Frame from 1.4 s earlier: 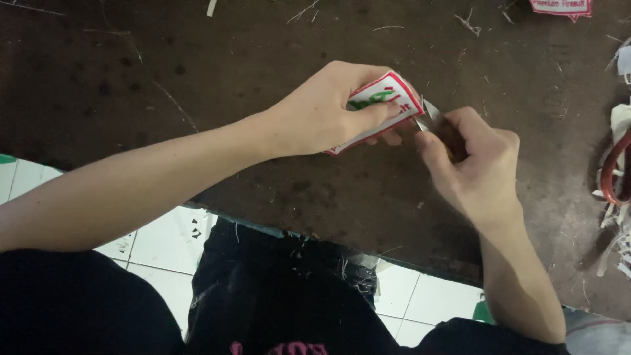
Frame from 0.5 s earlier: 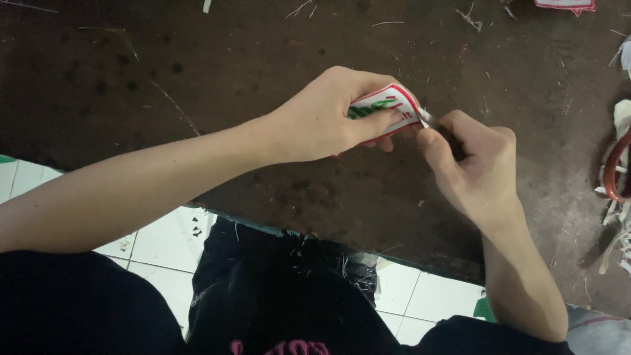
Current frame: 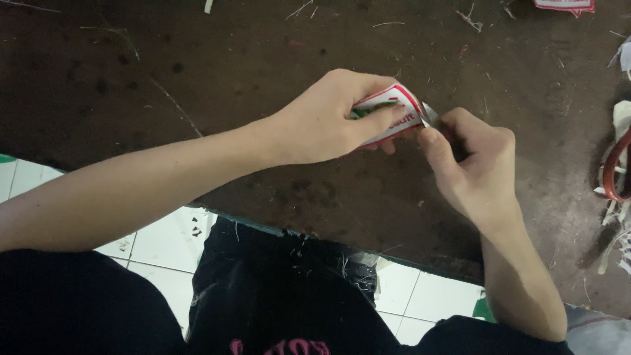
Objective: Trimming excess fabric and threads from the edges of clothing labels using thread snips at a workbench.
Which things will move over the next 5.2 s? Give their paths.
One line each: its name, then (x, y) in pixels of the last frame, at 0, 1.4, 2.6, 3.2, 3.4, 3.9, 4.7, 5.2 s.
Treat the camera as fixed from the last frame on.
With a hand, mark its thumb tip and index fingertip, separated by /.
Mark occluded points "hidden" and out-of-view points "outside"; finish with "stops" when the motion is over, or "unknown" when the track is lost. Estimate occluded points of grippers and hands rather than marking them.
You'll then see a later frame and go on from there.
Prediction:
white Alpha patch with red border: (380, 115) (380, 125) (384, 126) (386, 127) (384, 137) (384, 139) (469, 110) (453, 85)
thread snips with yellow handle: (443, 132) (439, 130) (443, 123) (442, 122) (438, 123) (440, 125) (559, 113) (529, 107)
left hand: (402, 115)/(408, 127) (404, 117)/(412, 126) (403, 112)/(416, 119) (404, 112)/(417, 121) (407, 120)/(420, 135) (411, 121)/(423, 139) (399, 102)/(406, 118) (410, 109)/(421, 99)
right hand: (426, 126)/(443, 155) (423, 125)/(439, 153) (431, 124)/(441, 151) (431, 125)/(439, 150) (427, 130)/(441, 154) (431, 135)/(442, 155) (542, 74)/(538, 128) (511, 76)/(496, 113)

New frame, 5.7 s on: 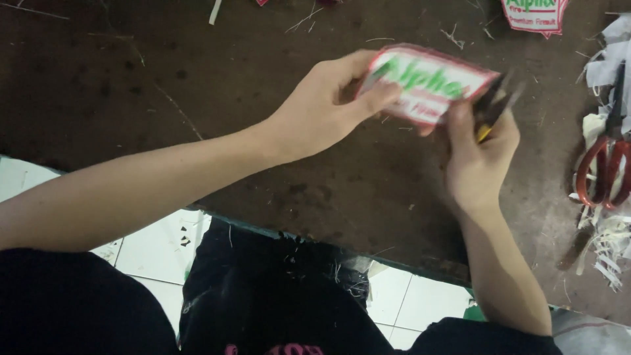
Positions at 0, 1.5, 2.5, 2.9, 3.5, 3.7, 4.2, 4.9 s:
white Alpha patch with red border: (423, 86) (385, 142) (384, 149) (384, 149) (382, 151) stops
thread snips with yellow handle: (487, 122) (429, 144) (423, 144) stops
left hand: (396, 91)/(403, 72) (391, 121)/(401, 122) (391, 127)/(401, 130) (390, 124)/(401, 128) (391, 125)/(395, 133) (390, 128)/(391, 135) stops
right hand: (459, 99)/(458, 119) (413, 135)/(419, 158) (406, 140)/(414, 156) (407, 137)/(421, 158) (404, 139)/(421, 157) (403, 141)/(412, 159) (409, 136)/(412, 158) (401, 142)/(415, 160)

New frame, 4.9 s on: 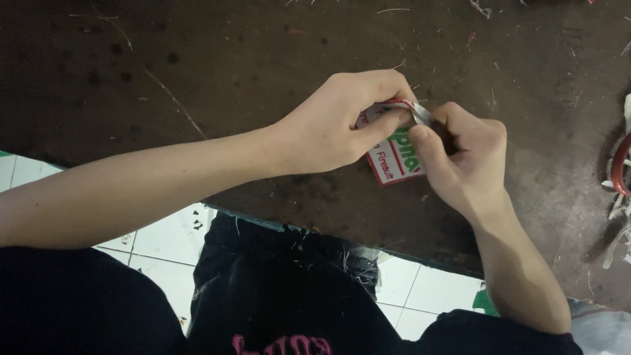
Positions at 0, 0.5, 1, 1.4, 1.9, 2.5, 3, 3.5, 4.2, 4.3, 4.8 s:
white Alpha patch with red border: (392, 142) (394, 142) (396, 143) (394, 130) (394, 133) (404, 118) (434, 89) (429, 87) (443, 90) (446, 91) (449, 91)
thread snips with yellow handle: (437, 130) (438, 130) (441, 124) (442, 127) (440, 130) (474, 115) (513, 112) (511, 98) (430, 120) (428, 122) (427, 128)
left hand: (405, 116)/(405, 123) (409, 115)/(407, 125) (412, 116)/(411, 123) (404, 99)/(413, 104) (404, 105)/(412, 109) (400, 80)/(412, 81) outside/(368, 42) (408, 77)/(400, 95) (406, 79)/(440, 89) (406, 81)/(439, 93) (408, 86)/(441, 82)
right hand: (416, 128)/(431, 147) (420, 123)/(432, 147) (430, 124)/(439, 147) (423, 121)/(440, 146) (422, 123)/(432, 141) (467, 135)/(446, 125) (479, 85)/(475, 105) (479, 77)/(475, 94) (399, 115)/(442, 129) (397, 112)/(444, 134) (397, 113)/(428, 132)

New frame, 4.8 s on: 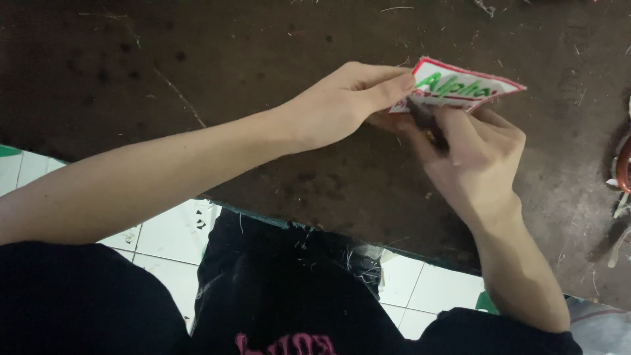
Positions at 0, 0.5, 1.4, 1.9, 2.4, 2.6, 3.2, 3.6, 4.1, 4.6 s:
white Alpha patch with red border: (454, 89) (452, 54) (451, 74) (458, 89) (473, 72) (464, 51) (465, 57) (466, 59) (462, 43) (486, 31)
thread snips with yellow handle: (431, 126) (490, 134) (447, 127) (413, 147) (410, 158) (442, 128) (428, 117) (428, 120) (575, 73) (560, 83)
left hand: (413, 84)/(446, 81) (400, 55)/(433, 45) (408, 78)/(437, 71) (411, 98)/(416, 118) (409, 73)/(400, 93) (404, 61)/(408, 76) (406, 69)/(422, 75) (406, 70)/(422, 77) (402, 57)/(409, 52) (403, 52)/(390, 72)
right hand: (401, 112)/(431, 131) (462, 111)/(491, 87) (417, 121)/(452, 107) (439, 123)/(417, 118) (428, 141)/(418, 135) (413, 126)/(453, 102) (412, 111)/(431, 121) (412, 113)/(430, 123) (563, 68)/(540, 44) (528, 47)/(523, 78)

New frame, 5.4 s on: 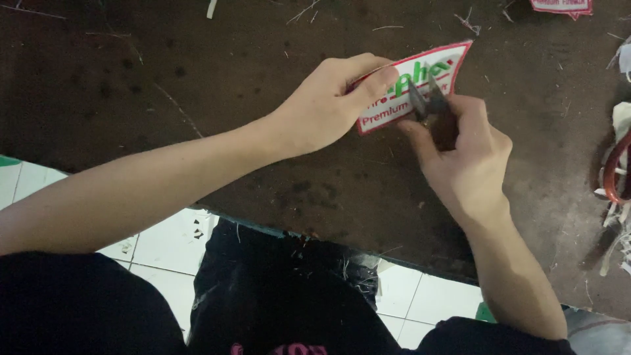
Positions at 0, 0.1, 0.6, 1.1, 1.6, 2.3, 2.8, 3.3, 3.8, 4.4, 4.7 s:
white Alpha patch with red border: (408, 89) (408, 89) (408, 86) (406, 86) (402, 89) (402, 93) (402, 95) (413, 68) (430, 66) (432, 71) (431, 73)
thread snips with yellow handle: (434, 110) (433, 110) (435, 112) (437, 111) (430, 111) (427, 111) (424, 119) (453, 109) (431, 117) (428, 117) (424, 115)
left hand: (394, 75)/(405, 83) (394, 77)/(406, 78) (393, 86)/(409, 73) (394, 79)/(409, 75) (394, 82)/(398, 89) (402, 98)/(398, 103) (402, 102)/(407, 83) (390, 64)/(412, 64) (396, 79)/(414, 67) (397, 88)/(421, 80) (398, 93)/(421, 86)
right hand: (405, 123)/(442, 105) (415, 117)/(442, 112) (417, 116)/(441, 111) (416, 114)/(442, 112) (410, 115)/(432, 113) (414, 116)/(439, 108) (407, 117)/(426, 113) (438, 108)/(452, 98) (404, 118)/(429, 125) (407, 118)/(429, 116) (409, 119)/(428, 118)

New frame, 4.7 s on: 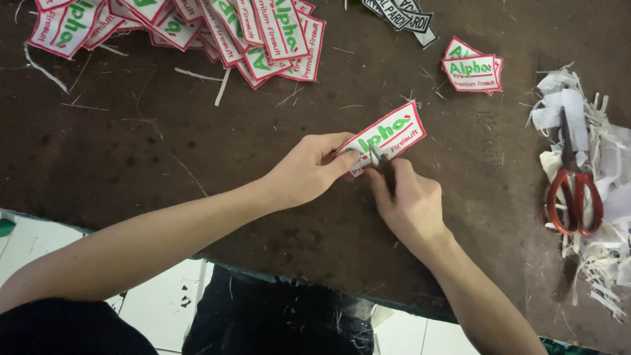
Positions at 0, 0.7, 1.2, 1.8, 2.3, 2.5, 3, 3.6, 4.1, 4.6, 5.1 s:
white Alpha patch with red border: (381, 139) (375, 135) (374, 138) (376, 137) (376, 137) (377, 137) (369, 143) (370, 145) (357, 130) stops
thread snips with yellow handle: (385, 170) (392, 163) (389, 165) (393, 167) (394, 168) (394, 165) (433, 153) (433, 155) (398, 168) (395, 173) (401, 171)
left hand: (358, 154)/(376, 148) (352, 149)/(364, 137) (352, 150)/(362, 144) (351, 147)/(361, 141) (352, 147)/(362, 141) (352, 149)/(361, 141) (355, 155)/(358, 138) (370, 168)/(375, 150) (357, 143)/(369, 141) (365, 157)/(369, 145) (368, 157)/(369, 144)
right hand: (374, 173)/(389, 172) (376, 170)/(402, 149) (374, 174)/(394, 155) (382, 169)/(400, 158) (386, 169)/(399, 160) (385, 167)/(402, 156) (404, 142)/(400, 149) (406, 143)/(398, 169) (385, 169)/(401, 163) (381, 176)/(397, 168) (387, 169)/(402, 168)

